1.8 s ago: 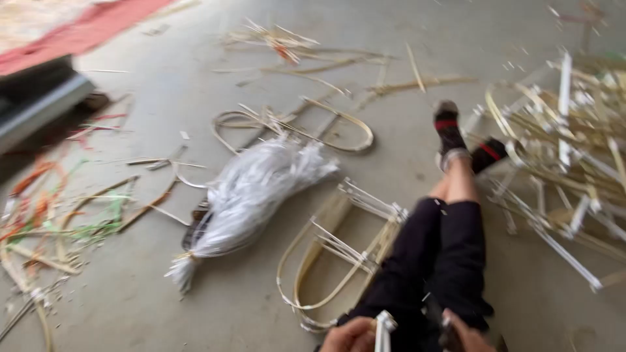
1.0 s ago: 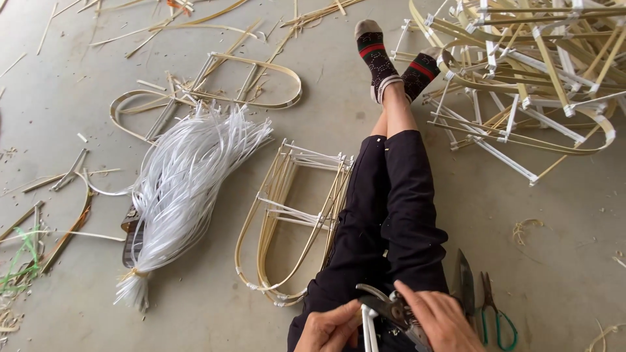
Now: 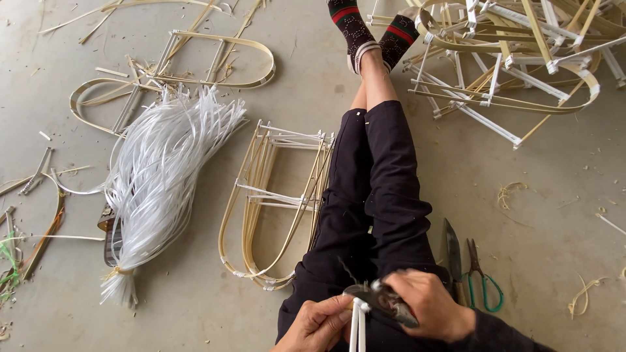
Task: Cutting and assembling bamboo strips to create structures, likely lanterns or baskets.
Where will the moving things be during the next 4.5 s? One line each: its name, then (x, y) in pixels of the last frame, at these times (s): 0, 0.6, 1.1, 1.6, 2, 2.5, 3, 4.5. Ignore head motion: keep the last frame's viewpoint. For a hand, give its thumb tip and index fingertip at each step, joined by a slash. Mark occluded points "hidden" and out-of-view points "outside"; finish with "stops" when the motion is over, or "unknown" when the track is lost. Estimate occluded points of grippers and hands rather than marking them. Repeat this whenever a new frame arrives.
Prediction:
red-handled pruning shears: (384, 301) (388, 251) (388, 251) (483, 270) (407, 270) (372, 289) stops
dark-bladed knife with wooden handle: (453, 264) (453, 264) (453, 264) (453, 264) (453, 264) (453, 264) (453, 264) (455, 231)
U-shaped bamboo frame with white crossbars: (358, 327) (328, 267) (372, 294) (373, 305) (335, 299) (300, 258) (426, 241) (510, 178)
left hand: (351, 316)/(367, 301) (230, 243)/(230, 201) (340, 306)/(339, 277) (370, 291)/(380, 276) (329, 268)/(339, 250) (314, 172)/(327, 179) (403, 166)/(417, 161) (441, 181)/(442, 172)
right hand: (390, 301)/(388, 290) (374, 303)/(359, 261) (368, 292)/(360, 267) (461, 280)/(477, 245) (396, 302)/(403, 249) (361, 336)/(346, 309) (506, 314)/(481, 319) (455, 260)/(460, 248)

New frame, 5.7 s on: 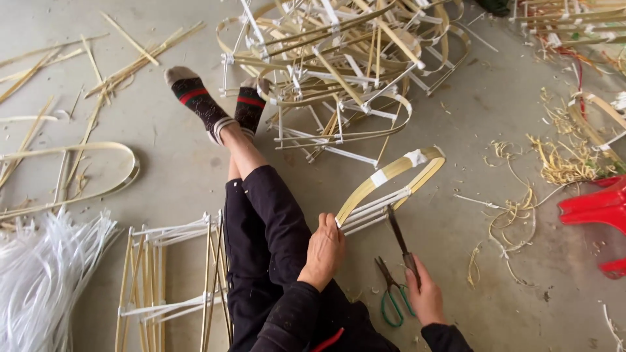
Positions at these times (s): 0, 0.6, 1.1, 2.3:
dark-bladed knife with wooden handle: (403, 246) (418, 197) (381, 224) (463, 254)
U-shaped bamboo frame with white crossbars: (386, 194) (391, 192) (391, 191) (335, 241)
left hand: (339, 231)/(333, 224) (345, 232)/(336, 228) (344, 230)/(337, 226) (317, 287)/(330, 291)
right hand: (407, 275)/(413, 259) (433, 230)/(441, 206) (398, 253)/(404, 223) (449, 276)/(445, 270)

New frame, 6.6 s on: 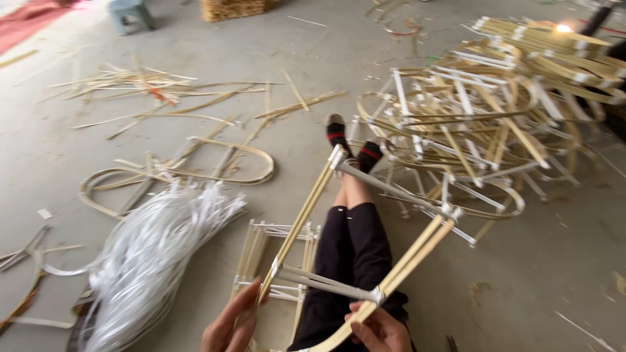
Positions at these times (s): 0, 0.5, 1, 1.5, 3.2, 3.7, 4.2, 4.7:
red-handled pruning shears: hidden hidden outside outside hidden hidden (376, 350) outside
U-shaped bamboo frame with white crossbars: (342, 264) (302, 268) outside outside (312, 297) (333, 334) outside outside
left hand: (249, 316)/(253, 285) (264, 221)/(259, 193) (311, 336)/(319, 315) outside (251, 291)/(252, 252) unknown

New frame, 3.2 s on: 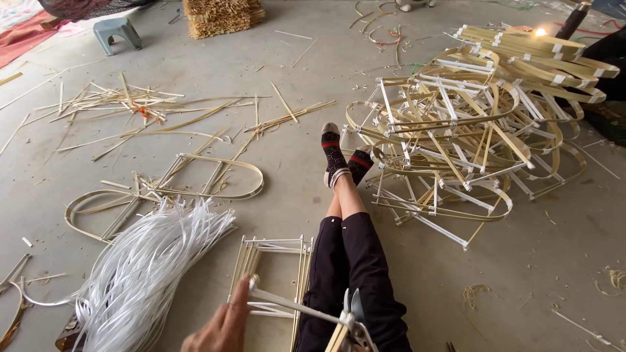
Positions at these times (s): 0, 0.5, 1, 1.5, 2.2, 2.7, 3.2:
U-shaped bamboo frame with white crossbars: (308, 315) (331, 351) outside outside outside outside outside

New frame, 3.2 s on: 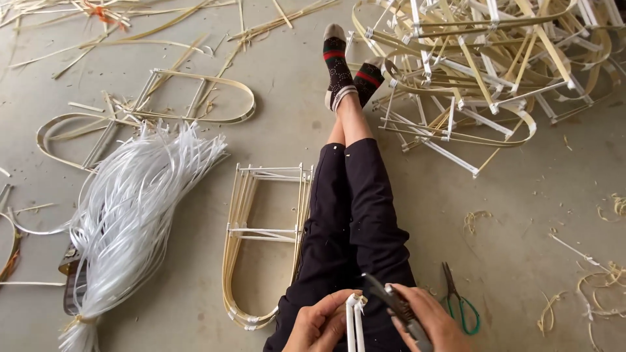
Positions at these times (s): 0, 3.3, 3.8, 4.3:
U-shaped bamboo frame with white crossbars: (354, 325) (479, 185) (478, 179) (479, 186)
left hand: (351, 313)/(359, 295) (417, 210)/(412, 211) (420, 216)/(415, 211) (424, 219)/(418, 212)

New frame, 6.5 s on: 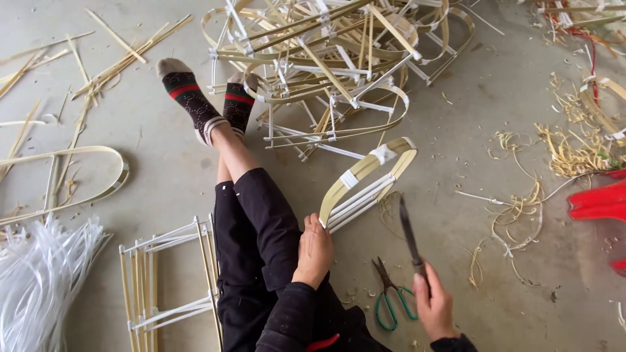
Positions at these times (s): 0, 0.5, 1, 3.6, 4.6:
dark-bladed knife with wooden handle: (412, 244) (409, 178) (345, 237) (336, 289) outside
U-shaped bamboo frame with white crossbars: (367, 188) (369, 185) (369, 190) hidden outside
right hand: (416, 274)/(421, 255) (415, 213)/(420, 193) (363, 261)/(361, 236) (342, 299)/(325, 279) outside

